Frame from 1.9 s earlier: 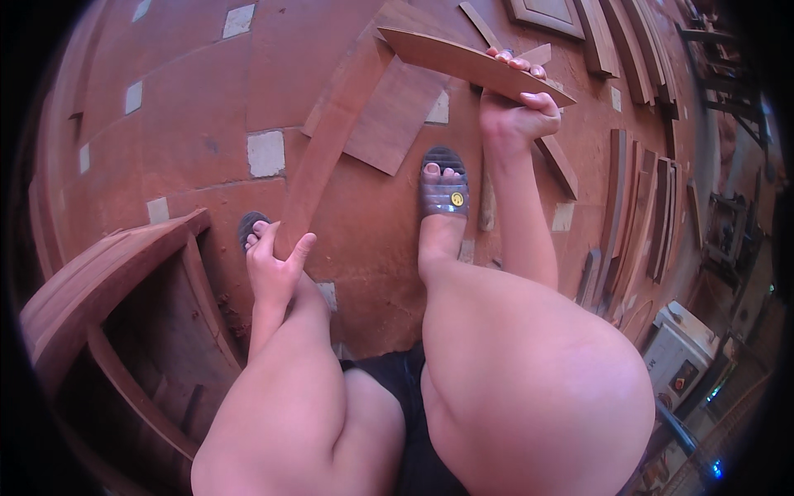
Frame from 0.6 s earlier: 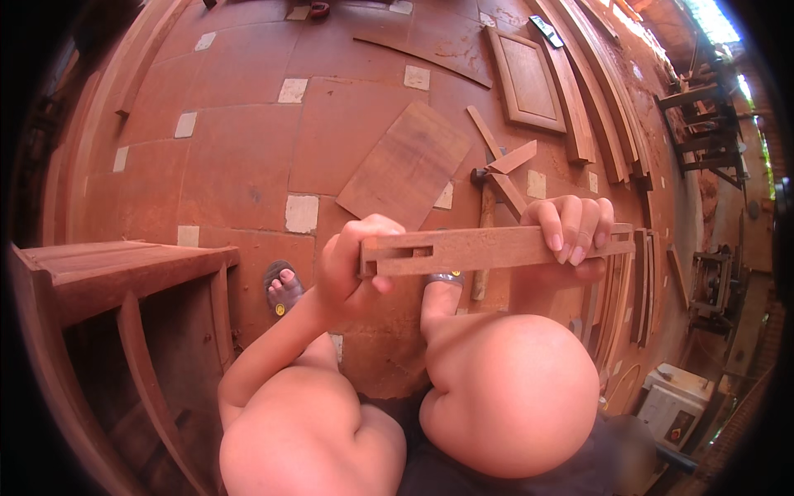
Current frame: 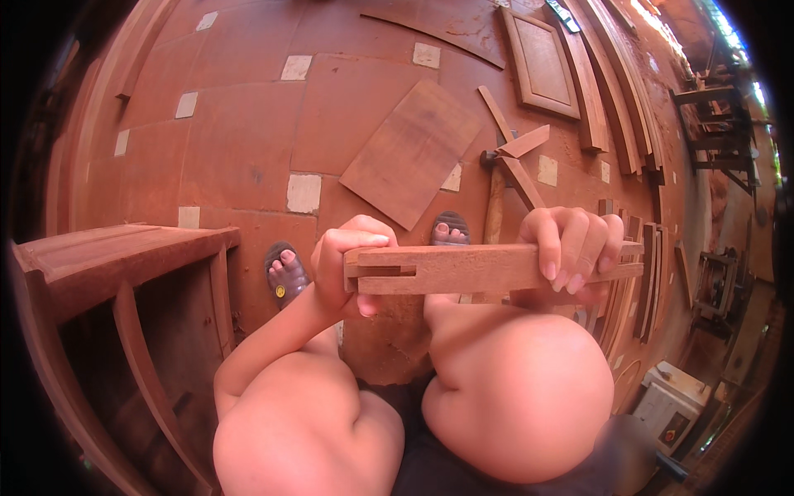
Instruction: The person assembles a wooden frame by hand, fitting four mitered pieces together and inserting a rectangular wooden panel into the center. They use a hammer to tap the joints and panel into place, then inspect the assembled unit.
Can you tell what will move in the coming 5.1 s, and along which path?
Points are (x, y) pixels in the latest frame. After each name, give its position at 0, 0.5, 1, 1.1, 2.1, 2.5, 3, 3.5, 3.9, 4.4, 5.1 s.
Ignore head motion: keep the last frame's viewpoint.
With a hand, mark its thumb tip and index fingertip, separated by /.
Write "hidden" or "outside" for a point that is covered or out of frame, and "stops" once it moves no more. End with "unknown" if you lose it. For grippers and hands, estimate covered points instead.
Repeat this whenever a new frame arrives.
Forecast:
long mitered wooden frame piece: (352, 273) (325, 283) (293, 294) (298, 302) (314, 294) (322, 291) (321, 233) (290, 217) (285, 217) (282, 237) (311, 227)
short mitered wooden frame piece: (494, 268) (471, 257) (434, 243) (426, 242) (411, 203) (405, 192) (332, 97) (251, 94) (217, 112) (201, 138) (264, 112)
long mitered wooden frame piece: (525, 186) (525, 186) (525, 186) (525, 186) (525, 186) (525, 186) (525, 186) (525, 186) (525, 186) (525, 186) (593, 219)
short mitered wooden frame piece: (525, 141) (525, 141) (525, 141) (525, 141) (525, 141) (525, 141) (525, 141) (525, 141) (525, 141) (525, 141) (504, 164)
hammer with wooden handle: (495, 205) (495, 205) (495, 205) (495, 205) (495, 205) (495, 205) (495, 205) (495, 205) (522, 208) (495, 211) (495, 211)
left hand: (377, 325)/(377, 232) (396, 328)/(354, 225) (324, 297)/(326, 218) (281, 283)/(317, 222) (274, 197)/(298, 198) (253, 179)/(289, 184) (217, 147)/(256, 140) (177, 170)/(207, 164) (164, 176)/(186, 167) (172, 221)/(188, 210) (211, 207)/(234, 181)
right hand: (610, 292)/(604, 263) (581, 279)/(582, 254) (514, 289)/(544, 255) (500, 289)/(532, 260) (485, 261)/(501, 222) (463, 243)/(464, 197) (532, 229)/(530, 219) (479, 256)/(501, 241) (489, 251)/(492, 244) (472, 247)/(489, 243) (515, 224)/(511, 207)

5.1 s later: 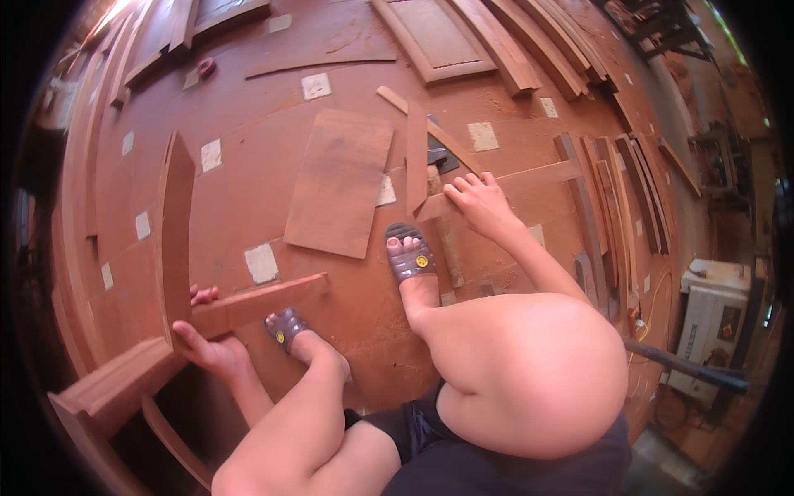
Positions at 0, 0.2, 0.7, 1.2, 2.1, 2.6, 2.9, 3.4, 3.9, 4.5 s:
long mitered wooden frame piece: (254, 305) (245, 278) (262, 247) (282, 267) (284, 282) (265, 273) stops
short mitered wooden frame piece: (175, 233) (172, 188) (217, 148) (249, 181) (242, 192) (253, 189) stops
long mitered wooden frame piece: (502, 188) (484, 167) (366, 122) (324, 171) (335, 162) (345, 182) (337, 196) (335, 195) (345, 168) (304, 158)
short mitered wooden frame piece: (416, 159) (383, 195) (386, 241) (390, 245) (369, 242) (375, 274) (364, 280) (362, 283) (355, 275) (363, 267)
left hand: (172, 325)/(184, 292) (150, 262)/(165, 240) (179, 194)/(200, 187) (219, 195)/(234, 199) (239, 230)/(216, 237) (325, 251)/(314, 242) (375, 287)/(358, 277) (368, 298)/(351, 281) (363, 293)/(346, 274) (356, 251)/(341, 222)
right hand: (464, 206)/(451, 192) (460, 211)/(445, 206) (431, 184)/(431, 184) (393, 195)/(394, 194) (383, 202)/(396, 178) (400, 231)/(406, 213) (380, 242)/(386, 232) (368, 227)/(370, 233) (368, 207)/(369, 212) (358, 216)/(357, 199)

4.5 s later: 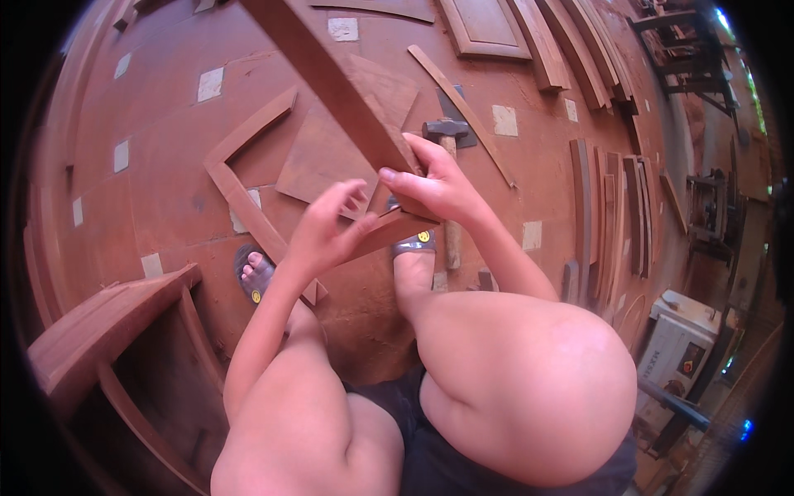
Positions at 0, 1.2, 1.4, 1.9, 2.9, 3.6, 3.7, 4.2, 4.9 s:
long mitered wooden frame piece: (341, 93) (307, 240) (297, 244) (270, 243) (264, 255) (282, 261) (280, 261) (294, 268) (297, 267)
short mitered wooden frame piece: (376, 234) (428, 221) (413, 228) (384, 202) (353, 175) (363, 217) (356, 218) (355, 229) (363, 235)
hammer with wooden handle: (449, 180) (449, 180) (449, 180) (461, 182) (470, 178) (458, 180) stops
left hand: (363, 214)/(352, 180) (333, 229)/(314, 220) (317, 237)/(298, 229) (272, 229)/(274, 236) (255, 232)/(267, 238) (288, 259)/(281, 249) (288, 262)/(279, 252) (297, 270)/(289, 258) (300, 267)/(293, 258)
right hand: (379, 175)/(378, 157) (453, 157)/(445, 160) (459, 183)/(473, 179) (452, 196)/(451, 182) (463, 193)/(469, 192) (335, 233)/(365, 210) (323, 237)/(355, 214) (338, 246)/(368, 224) (338, 255)/(364, 233)

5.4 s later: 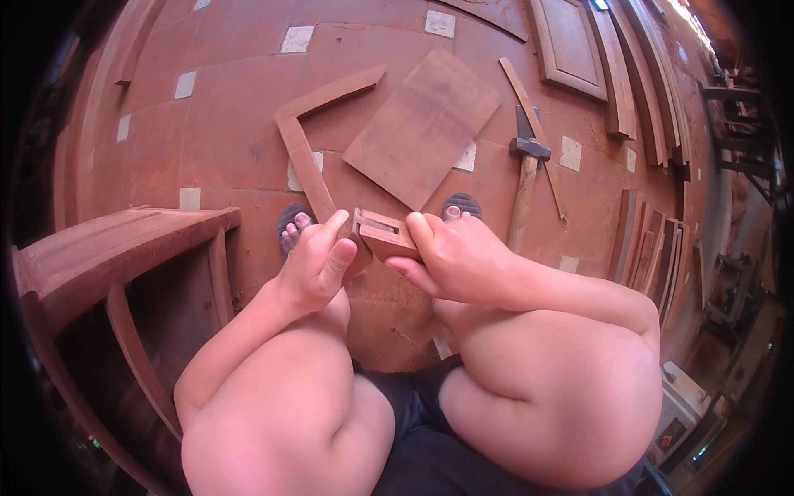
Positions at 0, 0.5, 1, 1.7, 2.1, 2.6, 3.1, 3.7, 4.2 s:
long mitered wooden frame piece: (349, 260) (339, 264) (317, 274) (431, 102) (432, 162) (344, 186) (277, 91) (458, 184) (504, 145)
short mitered wooden frame piece: (419, 244) (403, 239) (389, 228) (586, 199) (568, 222) (508, 151) (322, 255) (397, 32) (418, 30)
left hand: (351, 246)/(353, 237) (331, 238)/(355, 230) (318, 224)/(353, 223) (277, 138)/(261, 118) (285, 142)/(337, 151) (296, 182)/(288, 151) (332, 102)/(295, 34) (464, 226)/(416, 180) (371, 205)/(360, 188)
right hand: (395, 266)/(424, 237) (376, 264)/(410, 236) (359, 249)/(396, 226) (621, 142)/(588, 144) (531, 246)/(562, 200) (504, 178)/(502, 170) (427, 230)/(419, 207) (443, 91)/(422, 111) (482, 95)/(495, 73)

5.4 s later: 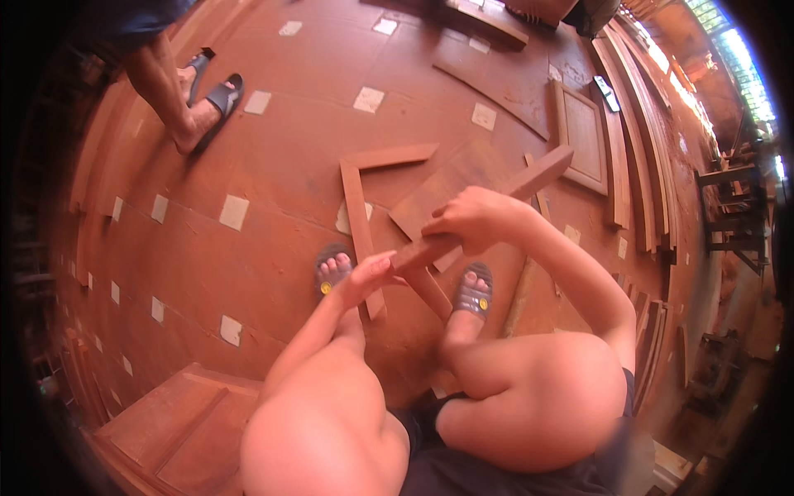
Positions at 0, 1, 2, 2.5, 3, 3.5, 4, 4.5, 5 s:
long mitered wooden frame piece: (361, 236) (361, 236) (349, 240) (330, 235) (336, 248) (342, 250) (344, 255) stops
short mitered wooden frame piece: (390, 156) (390, 156) (378, 150) (362, 142) (364, 154) (364, 156) (364, 159) (364, 163) (365, 168)
long mitered wooden frame piece: (490, 208) (463, 205) (461, 221) (458, 221) (453, 232) (457, 226) (451, 227) (446, 231) (444, 238)
short mitered wooden frame piece: (427, 289) (428, 300) (424, 304) (429, 315) (415, 324) (420, 324) (425, 325) (423, 328) (421, 333)
left hand: (387, 259)/(412, 256) (442, 284)/(414, 288) (357, 237)/(329, 213) (338, 221)/(321, 210) (345, 228)/(341, 231) (351, 229)/(347, 232) (353, 236)/(348, 239) (355, 242)/(349, 240) (353, 249)/(348, 250)
right hand: (469, 245)/(431, 238) (494, 221)/(483, 219) (460, 225)/(459, 239) (459, 235)/(459, 248) (456, 236)/(453, 253) (461, 234)/(456, 251) (455, 232)/(453, 248) (451, 234)/(448, 250) (450, 245)/(446, 259)

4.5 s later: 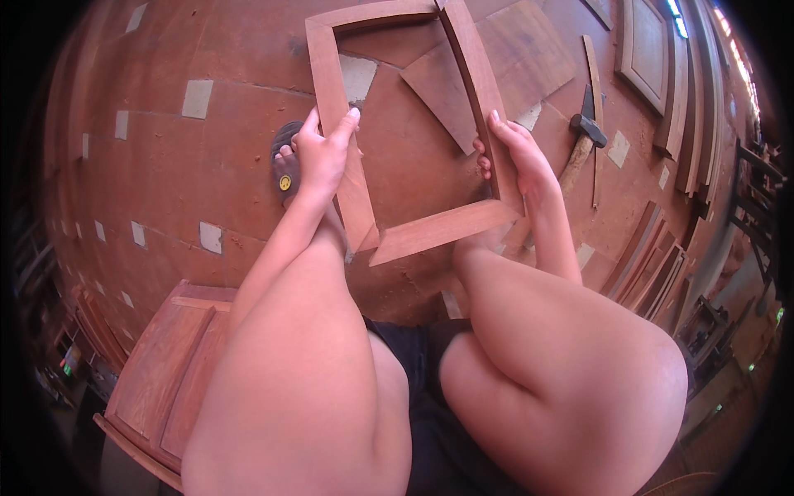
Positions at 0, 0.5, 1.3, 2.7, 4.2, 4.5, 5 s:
long mitered wooden frame piece: (340, 134) (339, 139) (338, 142) (332, 150) (341, 125) (378, 116) (405, 103)
short mitered wooden frame piece: (372, 12) (377, 18) (374, 18) (368, 27) outside outside outside
long mitered wooden frame piece: (484, 105) (479, 114) (482, 116) (493, 124) (668, 192) (585, 168) (558, 152)
short mitered wooden frame piece: (442, 229) (439, 235) (442, 231) (447, 237) (599, 256) (594, 253) (585, 249)
left hand: (356, 112)/(348, 110) (353, 121)/(347, 122) (352, 124)/(347, 125) (347, 132)/(338, 130) (330, 103)/(374, 83) (360, 94)/(414, 96) (385, 68)/(430, 92)
right hand: (491, 111)/(483, 131) (487, 125)/(479, 142) (488, 125)/(481, 142) (492, 128)/(490, 146) (651, 208)/(658, 201) (569, 197)/(589, 191) (534, 182)/(554, 187)

